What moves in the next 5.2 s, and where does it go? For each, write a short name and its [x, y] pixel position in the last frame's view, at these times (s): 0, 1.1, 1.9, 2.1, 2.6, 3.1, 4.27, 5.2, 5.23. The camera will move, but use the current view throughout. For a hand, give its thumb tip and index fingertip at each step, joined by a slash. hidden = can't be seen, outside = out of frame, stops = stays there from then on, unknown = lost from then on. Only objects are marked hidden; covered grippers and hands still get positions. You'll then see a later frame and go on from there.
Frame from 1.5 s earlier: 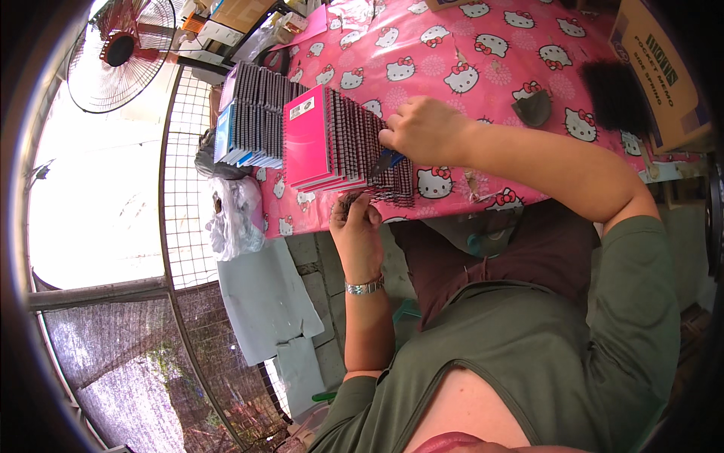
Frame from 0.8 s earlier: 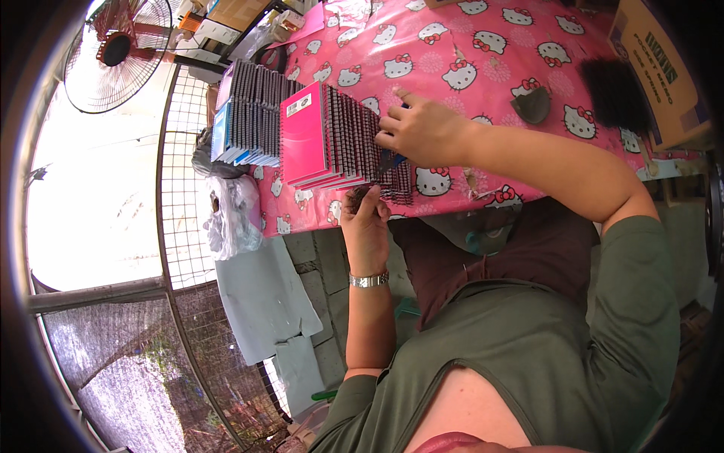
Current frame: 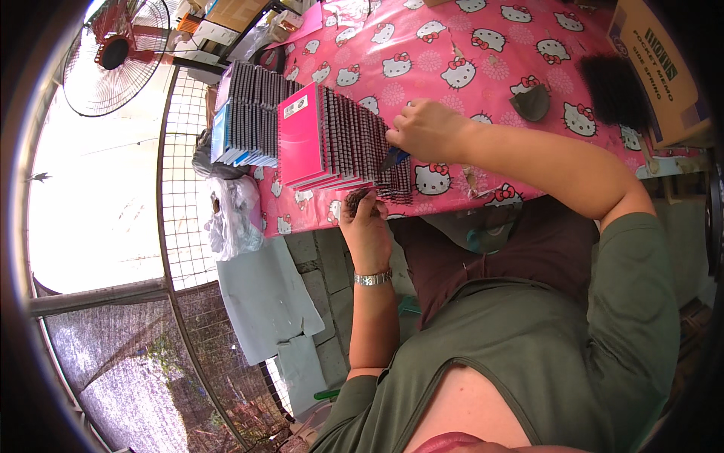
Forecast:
blue-handled wire cutters: [391, 160] [398, 167] [400, 169] [398, 172] [400, 175] [402, 176] [405, 180] stops
bunch of black spiral coil offcuts: [356, 202] [368, 203] [372, 201] [372, 202] [374, 201] [375, 205] [382, 202] [389, 202] [388, 202]
left hand: [373, 190]/[364, 193] [382, 192]/[379, 194] [392, 190]/[382, 194] [391, 192]/[382, 194] [394, 192]/[386, 197] [391, 195]/[384, 198] [399, 196]/[390, 198] [406, 195]/[390, 195] [406, 196]/[390, 196]
right hand: [404, 144]/[406, 140] [406, 150]/[407, 145] [409, 151]/[411, 148] [410, 157]/[413, 153] [411, 158]/[415, 154] [410, 160]/[412, 156] [418, 169]/[424, 167] stops

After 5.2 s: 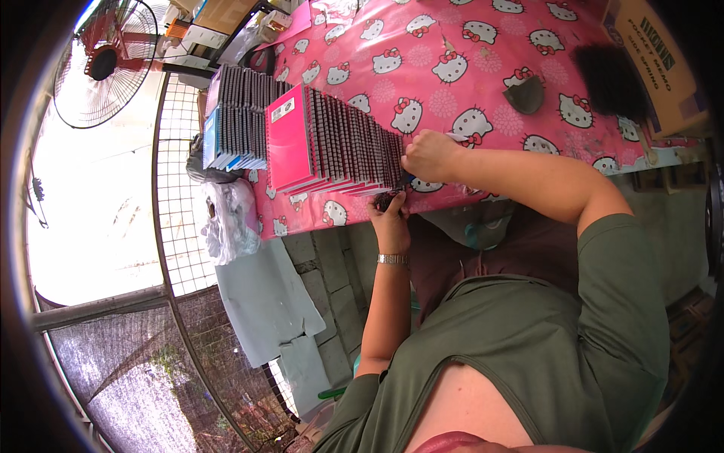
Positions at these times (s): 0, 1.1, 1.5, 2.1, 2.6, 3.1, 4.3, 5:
blue-handled wire cutters: [405, 179] [409, 179] [411, 174] [413, 179] [413, 178] [417, 178] [477, 173] [408, 150]
bunch of black spiral coil offcuts: [384, 200] [389, 201] [388, 202] [393, 200] [394, 200] [397, 197] [216, 196] hidden
left hand: [401, 193]/[385, 194] [407, 194]/[392, 194] [405, 194]/[389, 196] [408, 193]/[390, 192] [408, 195]/[391, 193] [409, 194]/[392, 192] [196, 195]/[206, 188] [247, 147]/[242, 141]
right hand: [417, 166]/[421, 163] [418, 165]/[420, 162] [417, 160]/[420, 157] [421, 167]/[425, 164] [423, 168]/[422, 160] [428, 172]/[427, 164] [484, 178]/[473, 159] [410, 164]/[397, 132]

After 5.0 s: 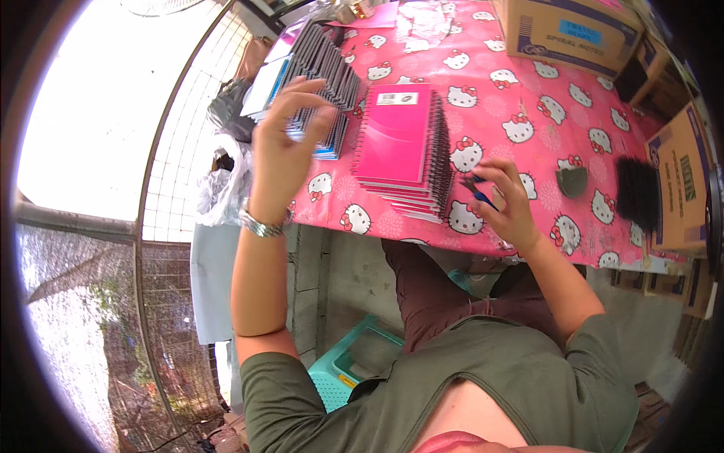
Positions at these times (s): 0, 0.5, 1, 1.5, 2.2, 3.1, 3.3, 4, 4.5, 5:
blue-handled wire cutters: [477, 191] [449, 195] [460, 190] [455, 195] [451, 187] [448, 195] [446, 194] [452, 208] [453, 213] [456, 197]
left hand: [332, 115]/[326, 105] [426, 154]/[409, 127] [418, 163]/[407, 130] [415, 162]/[406, 132] [412, 161]/[404, 131] stops
right hand: [471, 204]/[475, 172] [448, 211]/[441, 185] [454, 208]/[446, 184] [449, 217]/[440, 197] [456, 208]/[451, 177] [451, 212]/[443, 195] [450, 206]/[445, 180] [447, 211]/[438, 200] [448, 219]/[440, 210] [454, 208]/[449, 193]

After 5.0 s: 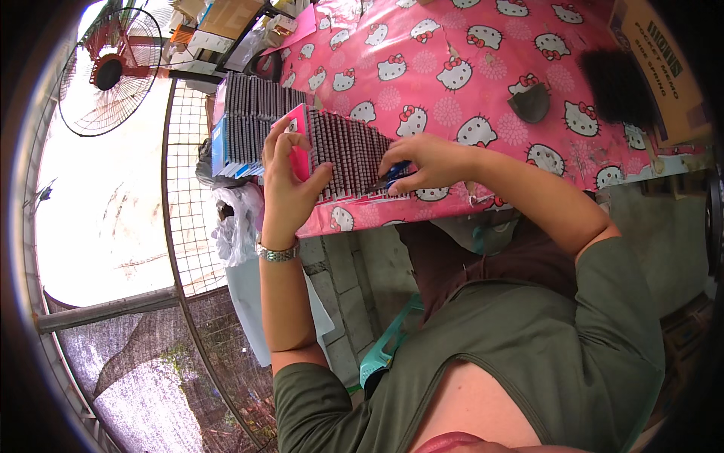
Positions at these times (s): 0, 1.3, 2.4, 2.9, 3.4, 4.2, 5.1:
blue-handled wire cutters: [393, 176] [392, 182] [396, 180] [399, 180] [403, 179] [412, 187] [410, 183]
right hand: [391, 188]/[387, 174] [398, 194]/[392, 184] [402, 190]/[392, 172] [406, 193]/[393, 174] [407, 192]/[398, 176] [409, 198]/[406, 187] [412, 198]/[402, 183]

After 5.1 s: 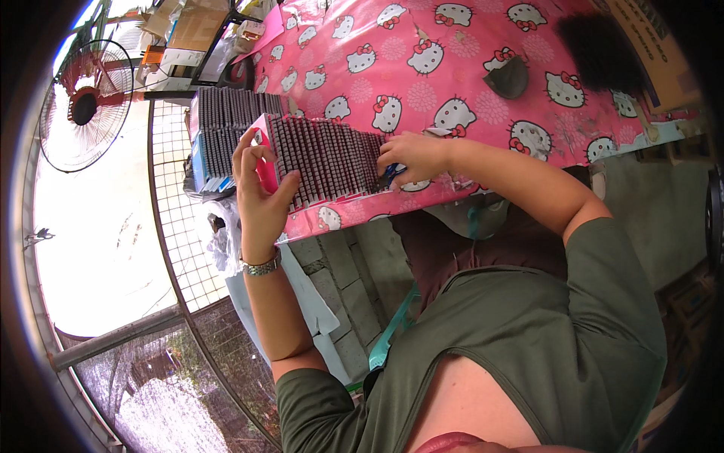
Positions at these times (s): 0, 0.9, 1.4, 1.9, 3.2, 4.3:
blue-handled wire cutters: [390, 174] [397, 172] [397, 176] [410, 174] [399, 177] [398, 175]
left hand: [291, 176]/[270, 161] [292, 175]/[270, 162] [292, 176]/[270, 163] [393, 188]/[399, 160] [369, 192]/[375, 176] [369, 191]/[374, 176]
right hand: [395, 190]/[383, 175] [397, 189]/[391, 176] [407, 191]/[391, 176] [414, 182]/[400, 163] [402, 196]/[392, 179] [400, 190]/[401, 178]

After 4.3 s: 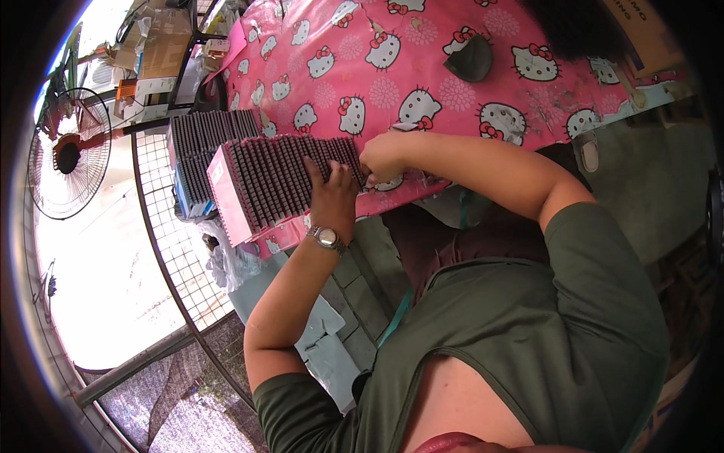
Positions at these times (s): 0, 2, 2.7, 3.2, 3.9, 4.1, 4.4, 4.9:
stack of pink spiral notebooks: [277, 182] [277, 182] [279, 176] [239, 137] [218, 108] [217, 118] [217, 119] [220, 111]
blue-handled wire cutters: [368, 179] hidden [387, 126] stops
left hand: [346, 196]/[349, 180] [362, 239]/[359, 226] [358, 200]/[345, 202] [325, 159]/[312, 163] [283, 122]/[273, 124] [280, 130]/[270, 133] [277, 134]/[267, 136] [287, 124]/[274, 126]
right hand: [376, 191]/[377, 178] [382, 187]/[380, 175] [349, 171]/[359, 154] [308, 124]/[315, 117] [268, 95]/[273, 86] [265, 102]/[269, 95] [269, 110]/[275, 98] [289, 120]/[299, 106]

